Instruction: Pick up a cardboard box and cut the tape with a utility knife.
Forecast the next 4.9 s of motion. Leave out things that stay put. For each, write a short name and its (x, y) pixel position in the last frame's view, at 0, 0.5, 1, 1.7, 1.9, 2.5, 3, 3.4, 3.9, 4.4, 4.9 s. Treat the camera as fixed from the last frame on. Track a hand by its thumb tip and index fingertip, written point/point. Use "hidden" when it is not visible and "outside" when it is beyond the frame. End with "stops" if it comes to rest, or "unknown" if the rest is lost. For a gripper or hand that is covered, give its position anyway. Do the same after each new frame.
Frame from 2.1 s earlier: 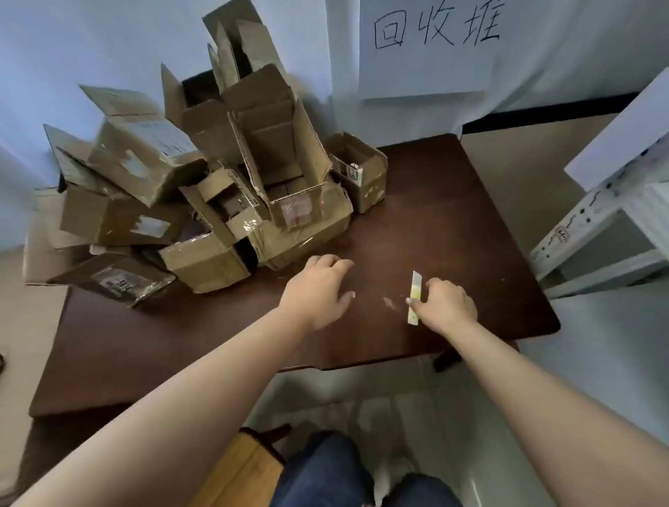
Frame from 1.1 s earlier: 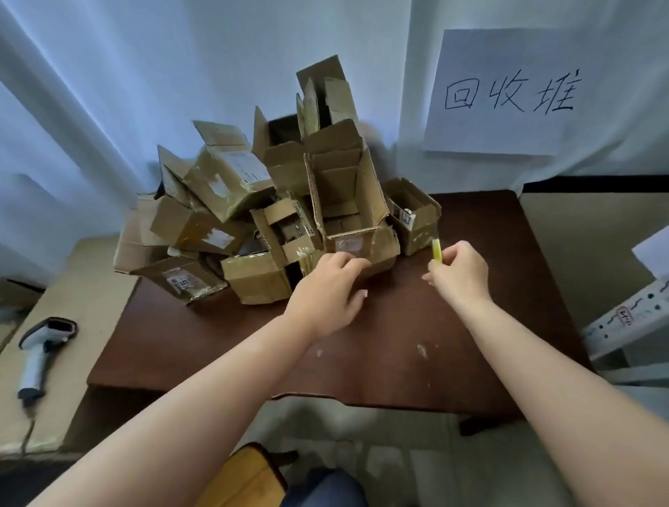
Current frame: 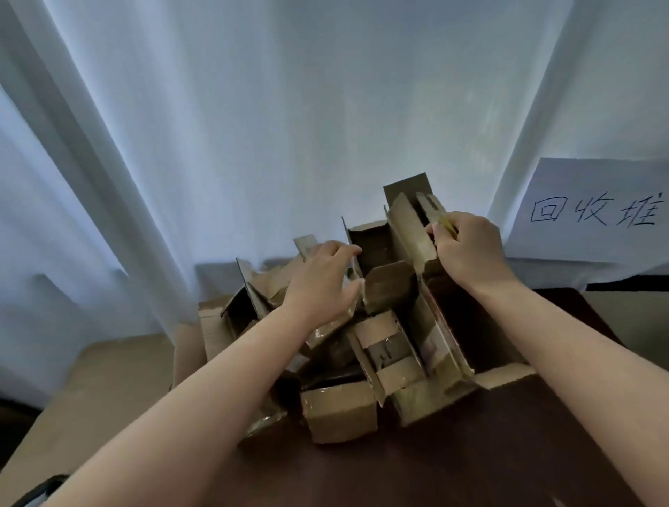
yellow utility knife: (446, 222) (437, 223) (367, 255) (406, 465) outside outside outside outside outside outside outside
small taped cardboard box with white shipping label: (326, 314) (326, 314) (307, 278) outside outside outside outside outside outside outside outside
left hand: (362, 275)/(360, 242) (364, 264)/(333, 211) (292, 249)/(292, 259) (233, 480)/(241, 503) (255, 499)/(276, 501) outside/(264, 494) outside outside outside outside outside
right hand: (436, 220)/(435, 237) (427, 214)/(426, 230) (360, 251)/(352, 260) (388, 470)/(381, 439) outside outside outside outside outside outside outside

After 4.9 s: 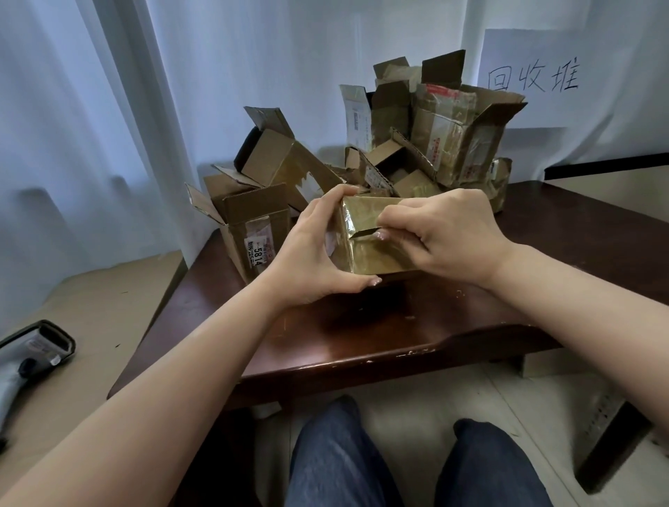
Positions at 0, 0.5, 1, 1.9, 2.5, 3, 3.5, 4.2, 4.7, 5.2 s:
yellow utility knife: (376, 231) (380, 232) (449, 241) (465, 203) (536, 204) (514, 200) (509, 234) (423, 265) (445, 265) (417, 251)
small taped cardboard box with white shipping label: (371, 238) (374, 242) (392, 245) (424, 229) (460, 216) (467, 224) (454, 225) (344, 295) (356, 287) (344, 273)
left hand: (378, 281)/(358, 193) (378, 283)/(359, 196) (373, 289)/(359, 204) (417, 278)/(394, 157) (496, 260)/(452, 160) (514, 271)/(454, 172) (495, 269)/(438, 180) (313, 362)/(293, 251) (379, 288)/(367, 244) (364, 247)/(354, 218)
right hand: (381, 223)/(383, 222) (391, 230)/(397, 232) (454, 236)/(462, 240) (467, 202)/(456, 219) (521, 198)/(513, 183) (521, 196)/(506, 178) (517, 223)/(499, 208) (421, 263)/(425, 263) (435, 258)/(437, 259) (408, 249)/(412, 246)

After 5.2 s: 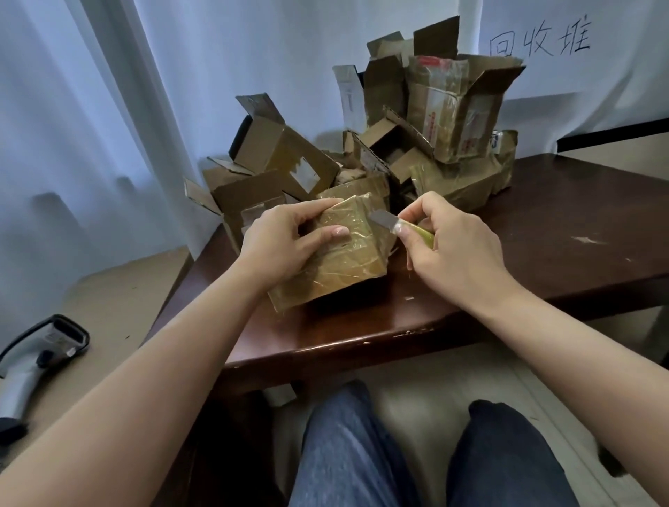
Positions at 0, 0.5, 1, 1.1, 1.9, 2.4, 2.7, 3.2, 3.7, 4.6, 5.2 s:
yellow utility knife: (405, 227) (412, 223) (402, 213) (402, 214) (467, 279) (441, 275) (414, 257) (402, 217) (438, 234) (428, 272) (406, 267)
small taped cardboard box with white shipping label: (332, 254) (341, 254) (346, 253) (349, 252) (370, 260) (366, 261) (362, 264) (355, 245) (362, 259) (364, 264) (356, 249)
left hand: (348, 225)/(343, 199) (356, 208)/(354, 191) (362, 207)/(357, 192) (364, 207)/(357, 193) (400, 219)/(386, 205) (368, 291)/(369, 233) (364, 286)/(362, 241) (343, 238)/(338, 201) (360, 240)/(352, 251) (350, 243)/(327, 231) (363, 265)/(297, 229)
right hand: (396, 225)/(400, 222) (405, 218)/(413, 214) (413, 221)/(422, 217) (417, 224)/(424, 220) (466, 272)/(469, 272) (416, 278)/(427, 261) (394, 284)/(398, 225) (361, 251)/(382, 196) (402, 253)/(412, 222) (388, 276)/(421, 254) (380, 268)/(415, 233)

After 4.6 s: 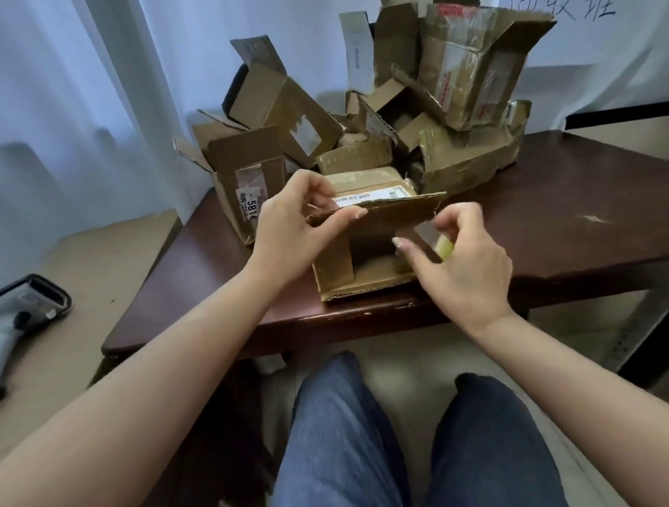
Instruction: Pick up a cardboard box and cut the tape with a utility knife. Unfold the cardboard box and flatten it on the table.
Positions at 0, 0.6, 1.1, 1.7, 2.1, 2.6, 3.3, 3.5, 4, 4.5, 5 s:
yellow utility knife: (439, 243) (413, 238) (461, 258) (435, 212) (432, 221) (402, 255) (499, 243) (565, 232) (624, 195) (624, 178) (648, 147)
small taped cardboard box with white shipping label: (371, 232) (362, 219) (345, 237) (382, 249) (390, 266) (387, 275) (481, 263) (553, 252) (616, 209) (628, 192) (634, 179)
left hand: (358, 208)/(333, 194) (368, 233)/(299, 192) (301, 259)/(297, 215) (321, 294)/(337, 242) (356, 260)/(358, 258) (365, 274)/(361, 242) (474, 289)/(473, 255) (551, 269)/(546, 240) (607, 216)/(591, 193) (606, 196)/(597, 178) (602, 178)/(591, 154)
right hand: (396, 246)/(432, 223) (385, 238)/(424, 203) (427, 245)/(425, 221) (397, 218)/(412, 236) (424, 220)/(423, 230) (405, 255)/(392, 246) (517, 249)/(505, 256) (583, 238)/(574, 243) (649, 193)/(637, 190) (644, 180)/(637, 178) (666, 150)/(647, 152)

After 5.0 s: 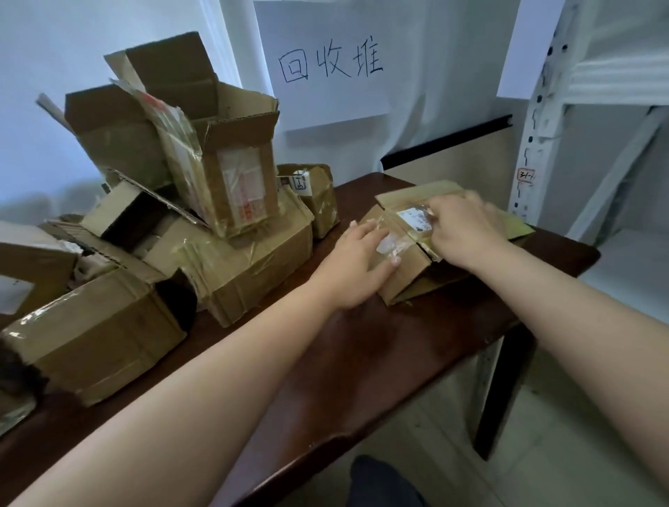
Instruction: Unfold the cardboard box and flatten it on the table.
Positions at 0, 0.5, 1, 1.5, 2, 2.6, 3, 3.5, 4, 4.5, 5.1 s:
yellow utility knife: (428, 214) (336, 200) (232, 249) (57, 252) (56, 229) outside outside (100, 309) outside outside outside
small taped cardboard box with white shipping label: (434, 235) (395, 247) stops
taped cardboard box with torn white sticker: (29, 272) (29, 272) (29, 272) (48, 251) (49, 245) (59, 244) (170, 289) (188, 315) (196, 310) (202, 314) (209, 311)
left hand: (396, 258)/(384, 226) (274, 261)/(276, 229) (153, 297)/(164, 262) outside outside unknown
right hand: (442, 218)/(429, 217) (334, 205)/(341, 218) (213, 250)/(227, 266) (30, 255)/(51, 283) (34, 229)/(37, 262) outside/(40, 159) unknown

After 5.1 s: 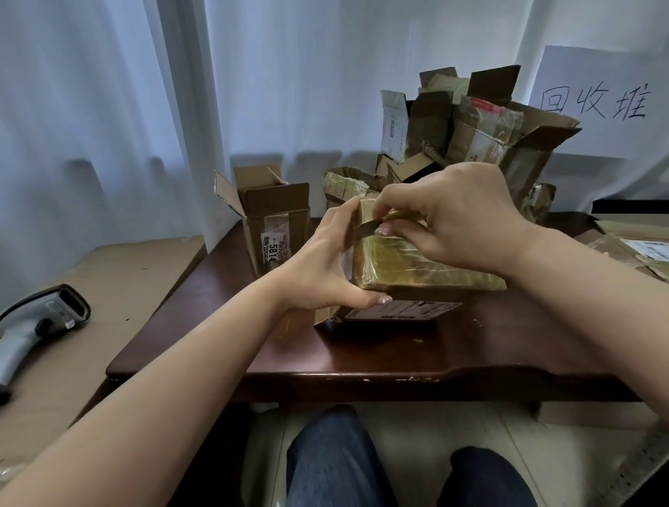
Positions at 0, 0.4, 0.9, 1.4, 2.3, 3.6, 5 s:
yellow utility knife: (378, 226) (388, 225) (386, 233) (464, 235) (459, 234) (445, 226) (431, 225)
taped cardboard box with torn white sticker: (416, 263) (417, 264) (408, 267) (384, 267) (375, 263) (364, 264) (358, 259)
left hand: (388, 297)/(368, 200) (388, 297)/(371, 202) (381, 301)/(367, 207) (346, 296)/(346, 216) (385, 291)/(389, 198) (383, 231)/(388, 195) (329, 229)/(309, 180)
right hand: (378, 224)/(373, 216) (389, 222)/(385, 214) (390, 226)/(383, 227) (468, 232)/(461, 231) (461, 225)/(460, 226) (446, 214)/(444, 219) (396, 225)/(418, 214)

